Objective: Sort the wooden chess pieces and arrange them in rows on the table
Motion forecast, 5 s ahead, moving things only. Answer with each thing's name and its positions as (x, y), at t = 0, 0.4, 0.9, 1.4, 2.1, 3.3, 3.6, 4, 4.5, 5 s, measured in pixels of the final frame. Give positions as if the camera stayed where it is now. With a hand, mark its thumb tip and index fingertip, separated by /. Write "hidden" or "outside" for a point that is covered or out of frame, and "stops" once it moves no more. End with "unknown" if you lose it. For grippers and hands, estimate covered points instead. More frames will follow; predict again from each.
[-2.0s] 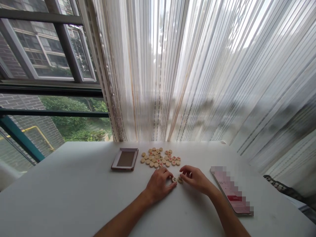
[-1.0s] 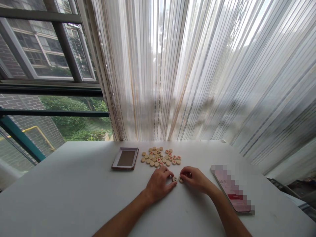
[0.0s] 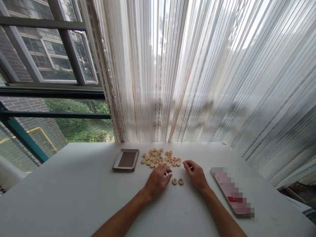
left hand: (171, 175)/(172, 173) (157, 149)/(158, 148) (169, 165)/(169, 161) (170, 167)/(171, 166) (164, 178)/(164, 173) (160, 178)/(162, 173) (156, 173)/(157, 172) (154, 170)/(155, 170) (154, 171)/(156, 170) (158, 177)/(161, 177)
right hand: (185, 162)/(182, 163) (184, 161)/(183, 163) (185, 161)/(183, 164) (185, 162)/(183, 164) (170, 180)/(168, 176) (175, 172)/(171, 169) (181, 165)/(178, 161) (181, 168)/(179, 165) (184, 162)/(182, 159) (182, 165)/(178, 162)

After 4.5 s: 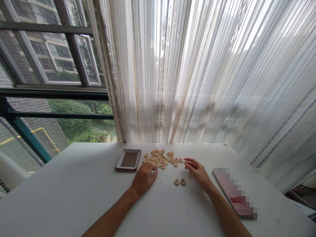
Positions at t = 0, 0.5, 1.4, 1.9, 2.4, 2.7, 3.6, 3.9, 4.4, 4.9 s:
left hand: (156, 172)/(158, 170) (161, 177)/(163, 177) (167, 180)/(166, 178) (167, 180)/(166, 177) (167, 183)/(167, 179) (168, 184)/(168, 180) (167, 181)/(167, 176) (168, 182)/(166, 177) (167, 180)/(164, 181) (164, 177)/(166, 177)
right hand: (186, 163)/(184, 160) (184, 165)/(180, 162) (168, 183)/(167, 181) (169, 183)/(167, 179) (168, 179)/(168, 180) (169, 178)/(169, 181) (169, 180)/(167, 178) (169, 182)/(167, 178) (167, 186)/(165, 183) (168, 183)/(167, 179)

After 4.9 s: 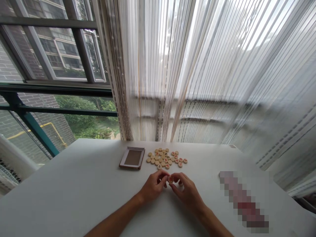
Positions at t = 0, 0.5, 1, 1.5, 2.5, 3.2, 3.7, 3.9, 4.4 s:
round wooden chess piece, red character: (170, 180) (171, 177) (172, 179) (171, 177) (171, 178) (171, 184) (172, 186) (173, 191) (179, 196)
left hand: (169, 177)/(171, 177) (171, 180)/(172, 175) (173, 183)/(174, 179) (171, 181)/(172, 176) (171, 180)/(172, 176) (173, 189)/(173, 183) (172, 192)/(173, 186) (172, 197)/(173, 190) (177, 203)/(179, 194)
right hand: (173, 184)/(171, 179) (174, 181)/(171, 177) (174, 179)/(173, 182) (175, 182)/(171, 177) (174, 183)/(172, 179) (171, 182)/(174, 184) (189, 167)/(188, 169) (192, 163)/(191, 167) (190, 164)/(189, 167)

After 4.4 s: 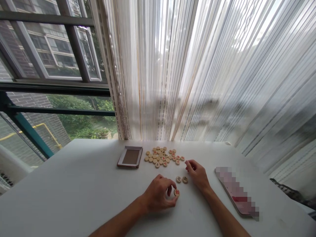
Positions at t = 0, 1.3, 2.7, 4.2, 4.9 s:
left hand: (174, 199)/(176, 190) (176, 191)/(175, 187) (176, 191)/(175, 186) (163, 152)/(164, 151) (165, 152)/(166, 150)

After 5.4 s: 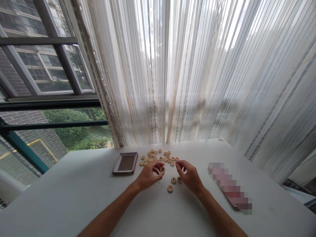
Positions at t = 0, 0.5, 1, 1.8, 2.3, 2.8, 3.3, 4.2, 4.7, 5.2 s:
round wooden chess piece, black character: (162, 170) (162, 177) (162, 176) (163, 178) (165, 180) (163, 178) stops
left hand: (165, 173)/(165, 166) (164, 182)/(165, 174) (163, 180)/(165, 173) (165, 182)/(165, 175) (165, 187)/(167, 179) (164, 183)/(164, 176) (164, 182)/(164, 175) (161, 179)/(160, 181) (160, 176)/(163, 176) (163, 180)/(163, 175)
right hand: (177, 165)/(175, 164) (166, 181)/(162, 178) (166, 181)/(163, 175) (165, 180)/(164, 177) (164, 181)/(167, 182) (168, 174)/(167, 174) (165, 180)/(164, 177) (162, 185)/(161, 181) (164, 181)/(162, 177) (166, 179)/(163, 175)

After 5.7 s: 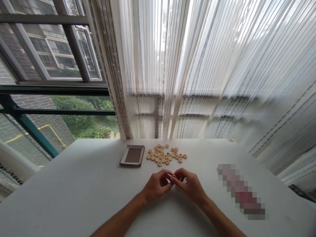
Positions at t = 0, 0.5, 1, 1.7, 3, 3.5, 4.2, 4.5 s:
round wooden chess piece, black character: (173, 176) (172, 176) (171, 173) hidden (172, 175) (173, 178) (174, 176) (183, 173)
left hand: (175, 183)/(174, 177) (174, 181)/(172, 174) (173, 178)/(171, 172) (172, 178)/(168, 177) (174, 181)/(173, 174) (175, 185)/(175, 179) (174, 181)/(174, 174) (175, 185)/(176, 180)
right hand: (173, 178)/(174, 178) (178, 171)/(175, 171) (176, 178)/(173, 173) (172, 183)/(169, 178) (173, 177)/(173, 175) (174, 176)/(176, 180) (176, 176)/(175, 174) (185, 172)/(183, 171)

